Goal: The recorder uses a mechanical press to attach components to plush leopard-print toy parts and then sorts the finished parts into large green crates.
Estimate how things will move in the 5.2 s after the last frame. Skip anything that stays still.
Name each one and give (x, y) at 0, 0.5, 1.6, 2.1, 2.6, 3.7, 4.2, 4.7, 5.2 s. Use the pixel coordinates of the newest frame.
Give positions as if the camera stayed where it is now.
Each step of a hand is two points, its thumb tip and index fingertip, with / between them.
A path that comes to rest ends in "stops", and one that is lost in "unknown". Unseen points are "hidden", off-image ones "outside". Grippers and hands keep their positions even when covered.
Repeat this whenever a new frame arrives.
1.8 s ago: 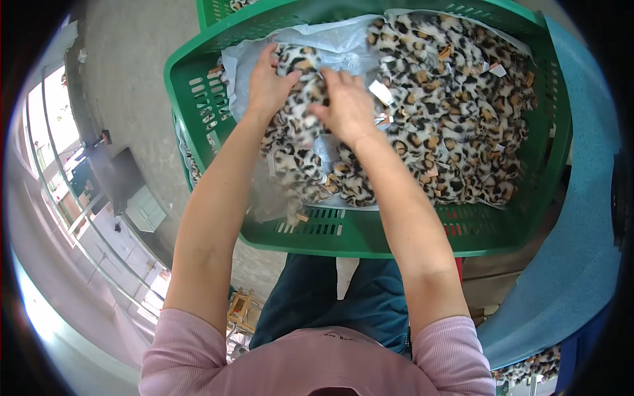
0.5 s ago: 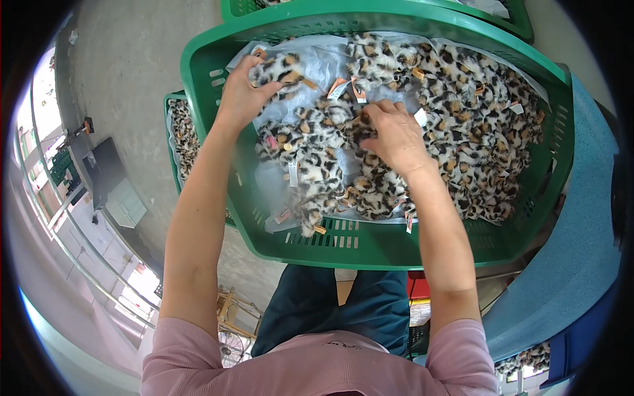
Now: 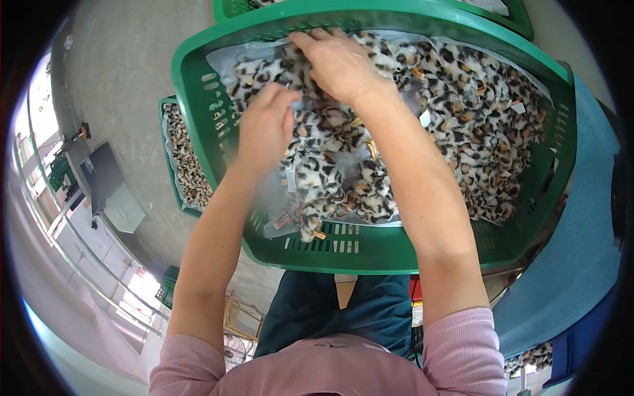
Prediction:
leopard-print plush piece with orange label: (302, 67) (312, 52) (298, 56) (298, 56) (298, 56) (298, 56) (298, 56) hidden hidden
leopard-print plush piece with tan tab: hidden (341, 122) (372, 157) (362, 135) (384, 129) hidden hidden hidden hidden
leopard-print plush piece: hidden (373, 197) (373, 197) (373, 197) (376, 200) (374, 184) hidden hidden hidden
leopard-print plush piece with white label: hidden hidden hidden hidden hidden (309, 171) (287, 145) (292, 161) (342, 146)
left hand: (288, 112)/(297, 96) (327, 80)/(319, 53) (356, 168)/(361, 146) (330, 123)/(311, 96) (377, 191)/(384, 173) (304, 184)/(300, 160) (290, 153)/(278, 125) (278, 166)/(273, 154) (329, 148)/(333, 134)
right hand: (315, 56)/(299, 37) (392, 59)/(388, 32) (393, 160)/(401, 140) (389, 142)/(396, 141) (389, 201)/(397, 184) (397, 191)/(407, 180) (343, 109)/(345, 106) (344, 132)/(356, 112) (318, 196)/(321, 176)

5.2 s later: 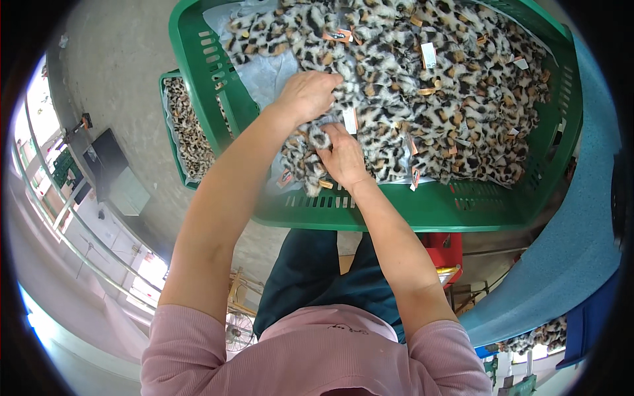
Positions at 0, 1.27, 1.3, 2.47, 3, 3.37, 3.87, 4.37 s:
leopard-print plush piece with pink tab: hidden (317, 114) (318, 113) (319, 96) (319, 96) hidden hidden hidden
leopard-print plush piece with tan tab: (310, 175) (310, 175) (310, 175) (299, 179) (279, 79) hidden hidden hidden
left hand: (330, 99)/(334, 86) (302, 107)/(296, 82) (299, 105)/(292, 80) (291, 176)/(300, 159) (265, 62)/(277, 41) (302, 112)/(316, 88) (276, 116)/(271, 97) (282, 145)/(280, 121)
right hand: (320, 150)/(323, 130) (339, 130)/(335, 129) (342, 131)/(337, 129) (333, 181)/(331, 169) (378, 199)/(379, 172) unknown

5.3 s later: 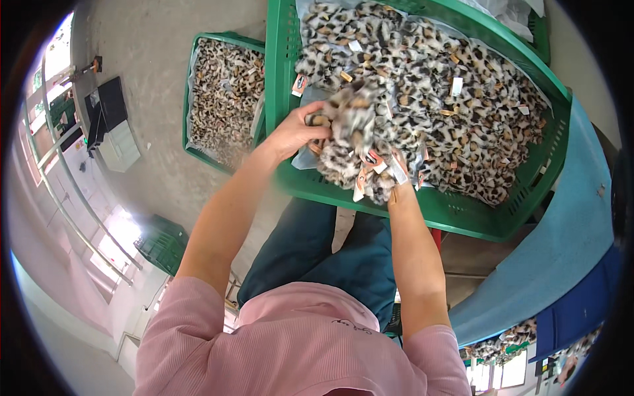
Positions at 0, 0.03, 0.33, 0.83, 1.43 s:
bunch of leopard-print plush pieces: (359, 141) (360, 139) (387, 148) (380, 170) (376, 170)
leopard-print plush piece: (322, 121) (321, 121) (329, 127) (316, 106) (316, 106)
left hand: (335, 134)/(338, 109) (334, 134)/(337, 110) (315, 125)/(321, 113) (348, 134)/(346, 104) (306, 154)/(305, 140)
right hand: (378, 143)/(365, 142) (380, 143)/(368, 143) (403, 157)/(390, 152) (394, 173)/(385, 162) (375, 165)/(378, 160)

